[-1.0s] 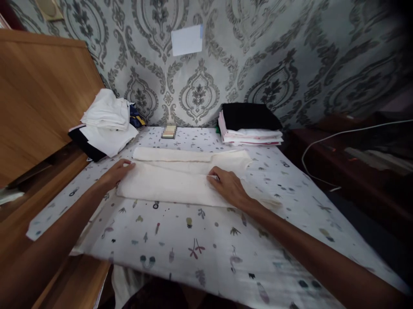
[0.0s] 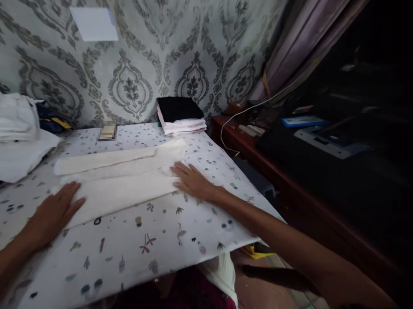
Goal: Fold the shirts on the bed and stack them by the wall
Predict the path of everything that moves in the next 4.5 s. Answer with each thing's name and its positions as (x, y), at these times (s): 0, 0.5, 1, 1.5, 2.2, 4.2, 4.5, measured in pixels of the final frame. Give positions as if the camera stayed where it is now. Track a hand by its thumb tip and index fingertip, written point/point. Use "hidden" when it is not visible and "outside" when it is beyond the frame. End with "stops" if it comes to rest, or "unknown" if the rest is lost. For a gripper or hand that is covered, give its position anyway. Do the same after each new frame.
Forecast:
cream shirt: (126, 182) (128, 180) (139, 177) (140, 179) (139, 181) (132, 183) (133, 182)
left hand: (77, 202)/(80, 185) (76, 193)/(76, 182) (107, 162)/(114, 164) (106, 168)/(110, 169) (140, 162)/(143, 163) (94, 173)/(93, 166) (95, 173)/(93, 165)
right hand: (173, 184)/(169, 170) (186, 150)/(183, 151) (186, 143)/(180, 142) (188, 145)/(182, 146) (185, 145)/(181, 148) (188, 145)/(182, 145) (193, 147)/(190, 149)

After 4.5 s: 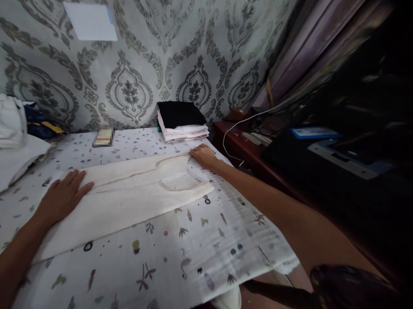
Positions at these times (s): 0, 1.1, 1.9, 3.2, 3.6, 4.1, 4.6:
cream shirt: (129, 195) (128, 195) (123, 193) (121, 194) (123, 195) (103, 192) (106, 194)
left hand: (86, 186)/(85, 176) (85, 187)/(86, 180) (56, 172)/(65, 170) (183, 157)/(187, 155) (171, 145)/(175, 142) (102, 154)/(107, 155) (103, 166)/(102, 162)

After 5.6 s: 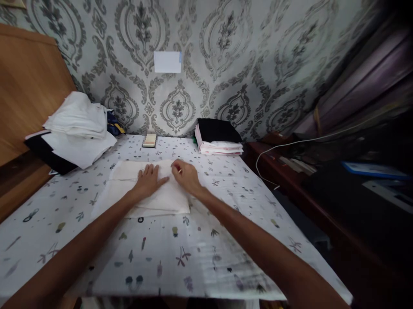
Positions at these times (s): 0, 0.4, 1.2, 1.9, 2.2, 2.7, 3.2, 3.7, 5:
cream shirt: (148, 188) (149, 186) (149, 185) (146, 188) (147, 189) (145, 189) (144, 188) (116, 192) (131, 188)
left hand: (167, 177)/(158, 166) (167, 180)/(157, 168) (166, 180)/(157, 169) (167, 180)/(158, 169) (158, 179)/(153, 169) (164, 178)/(156, 167) (170, 173)/(162, 167) (113, 163)/(122, 171) (149, 154)/(149, 155)
right hand: (171, 169)/(168, 170) (166, 160)/(165, 160) (169, 173)/(167, 163) (174, 209)/(174, 187) (177, 203)/(175, 186) (179, 185)/(183, 179) (171, 171)/(170, 166) (104, 191)/(111, 176) (121, 215)/(118, 201)

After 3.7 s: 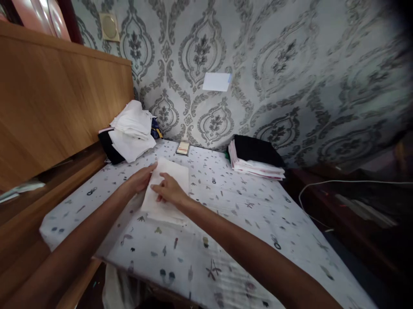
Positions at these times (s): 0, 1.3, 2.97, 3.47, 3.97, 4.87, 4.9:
cream shirt: (168, 191) (171, 190) (267, 148) (268, 148) (264, 145) (272, 147) (272, 147)
white shirt with dark stripes: (134, 120) (134, 120) (134, 120) (134, 120) (134, 120) (131, 110) (131, 110)
left hand: (160, 163)/(164, 171) (185, 161)/(183, 162) (255, 146)/(249, 139) (247, 146)/(246, 140) (238, 150)/(233, 146) unknown
right hand: (152, 186)/(156, 174) (163, 211)/(159, 198) (286, 145)/(288, 145) unknown

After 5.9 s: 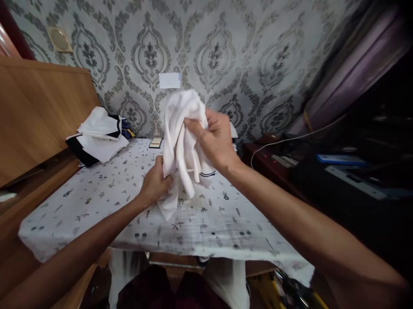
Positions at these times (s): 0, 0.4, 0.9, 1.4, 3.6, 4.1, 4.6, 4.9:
white shirt with dark stripes: (183, 146) (258, 193) (200, 207) (207, 201) (186, 185) (184, 204) (186, 202) (211, 192)
left hand: (171, 175)/(168, 161) (136, 173)/(140, 168) (150, 185)/(150, 184) (154, 210)/(154, 203) (121, 184)/(121, 185) (111, 207)/(106, 208) (143, 189)/(140, 182) (214, 167)/(216, 166)
right hand: (184, 119)/(187, 127) (287, 92)/(296, 107) (222, 165)/(224, 172) (220, 180)/(210, 174) (232, 216)/(229, 221) (227, 243)/(231, 259) (227, 260)/(222, 270) (220, 253)/(214, 263)

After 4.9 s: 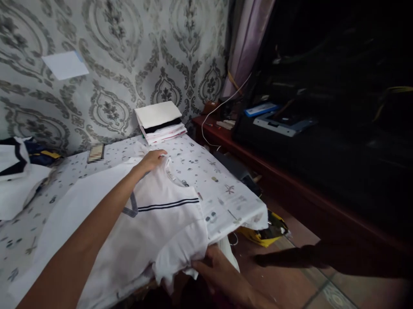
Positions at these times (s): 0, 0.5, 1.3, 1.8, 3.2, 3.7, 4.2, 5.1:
white shirt with dark stripes: (126, 223) (136, 220) (128, 221) (137, 219) (128, 219) (126, 223) (128, 222) (115, 236)
left hand: (164, 159)/(168, 157) (170, 158)/(170, 155) (173, 202)/(175, 185) (117, 189)/(117, 179) (51, 229)/(48, 229) (40, 248)/(39, 241) (86, 201)/(84, 192) outside/(86, 271)
right hand: (187, 261)/(187, 272) (200, 272)/(198, 290) (200, 190)/(201, 191) (150, 175)/(151, 166) outside outside outside (176, 252)/(169, 248)

